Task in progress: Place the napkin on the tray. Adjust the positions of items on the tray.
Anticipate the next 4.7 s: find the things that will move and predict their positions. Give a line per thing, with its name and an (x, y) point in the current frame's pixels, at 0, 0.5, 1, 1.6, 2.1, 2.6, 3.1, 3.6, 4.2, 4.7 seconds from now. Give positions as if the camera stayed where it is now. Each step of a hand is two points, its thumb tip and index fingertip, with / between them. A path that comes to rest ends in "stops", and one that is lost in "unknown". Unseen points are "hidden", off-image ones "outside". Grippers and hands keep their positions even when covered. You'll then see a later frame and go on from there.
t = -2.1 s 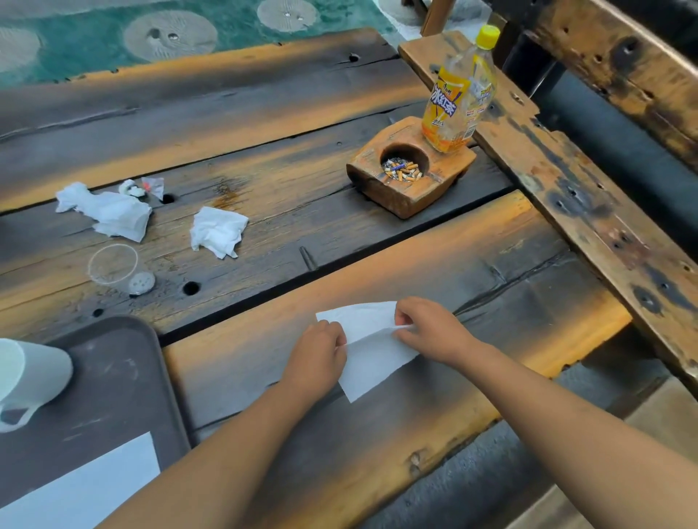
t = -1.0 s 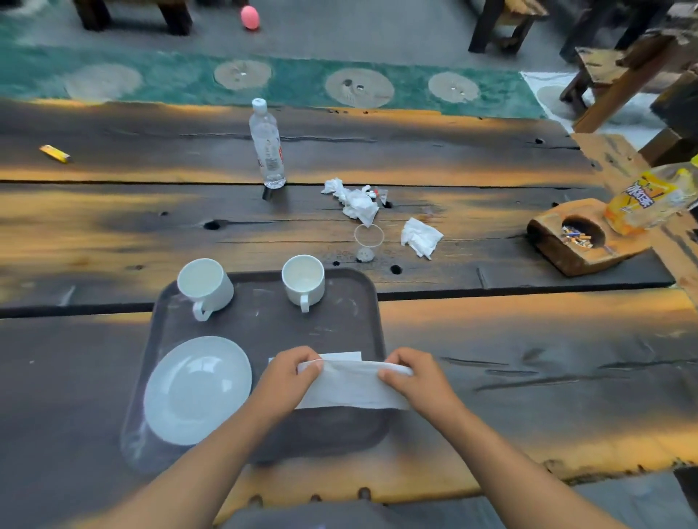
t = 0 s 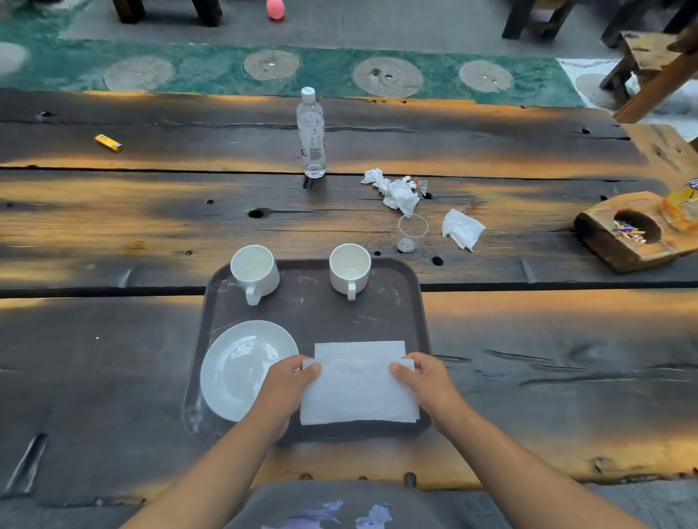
white paper napkin: (358, 392) (353, 392) (361, 378) (364, 376) (364, 376) (363, 376) (356, 379) stops
left hand: (316, 366)/(322, 369) (318, 371)/(316, 366) (322, 358)/(319, 353) (321, 355)/(322, 353) (321, 355)/(322, 353) (321, 354)/(323, 351) (310, 352)/(310, 344) (253, 343)/(257, 338) (253, 296)/(233, 263) (259, 295)/(246, 258)
right hand: (392, 366)/(393, 371) (390, 376)/(396, 377) (396, 361)/(411, 362) (399, 354)/(406, 358) (398, 353)/(403, 356) (398, 353)/(404, 356) (408, 344)/(407, 348) (325, 336)/(322, 339) (252, 282)/(273, 260) (248, 284)/(261, 252)

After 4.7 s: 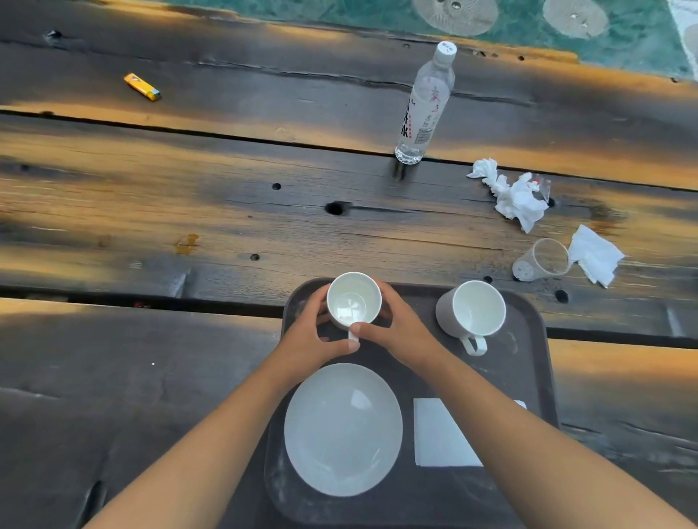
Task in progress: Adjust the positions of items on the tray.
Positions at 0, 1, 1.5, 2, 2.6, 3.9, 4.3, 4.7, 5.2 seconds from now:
left hand: (361, 342)/(339, 285) (365, 346)/(343, 288) (367, 347)/(343, 287) (366, 350)/(327, 297) (409, 396)/(388, 358) (493, 351)/(462, 293) (497, 352)/(468, 295) stops
right hand: (348, 327)/(360, 279) (354, 329)/(361, 281) (355, 329)/(362, 281) (367, 333)/(380, 296) (453, 388)/(453, 368) (473, 336)/(478, 290) (477, 336)/(482, 291) stops

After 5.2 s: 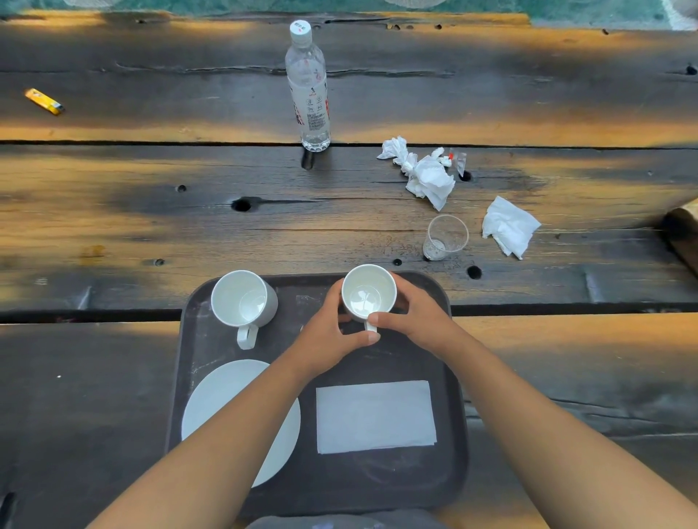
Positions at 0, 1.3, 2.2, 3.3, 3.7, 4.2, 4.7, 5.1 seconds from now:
left hand: (382, 335)/(358, 278) (314, 401)/(301, 350) (183, 421)/(186, 413) (201, 420)/(201, 403) (199, 419)/(201, 401) (203, 419)/(203, 400) stops
right hand: (367, 318)/(371, 275) (360, 391)/(373, 355) (292, 414)/(305, 415) (307, 414)/(311, 427) stops

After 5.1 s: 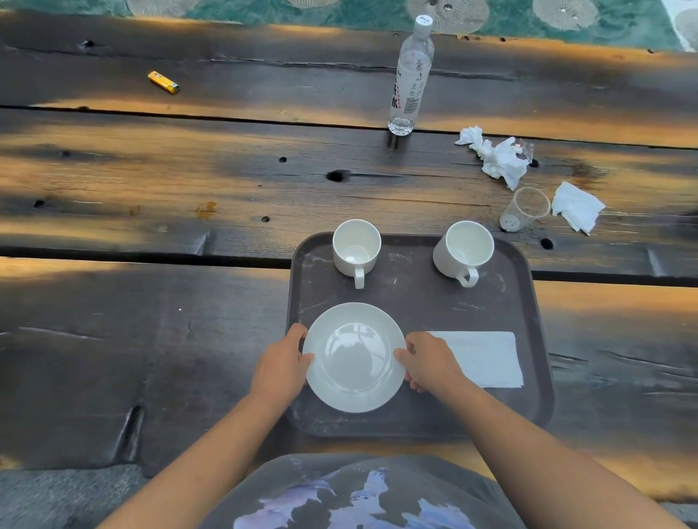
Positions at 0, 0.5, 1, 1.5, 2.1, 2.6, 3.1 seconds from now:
left hand: (309, 353)/(308, 338) (309, 353)/(307, 340) (306, 362)/(297, 335) (438, 379)/(437, 363) (448, 397)/(461, 355) (445, 397)/(464, 356) (450, 394)/(466, 351)
right hand: (404, 350)/(411, 361) (403, 351)/(413, 360) (433, 358)/(444, 367) (488, 386)/(484, 346) (494, 402)/(486, 350) (495, 404)/(485, 351) (505, 387)/(493, 337)

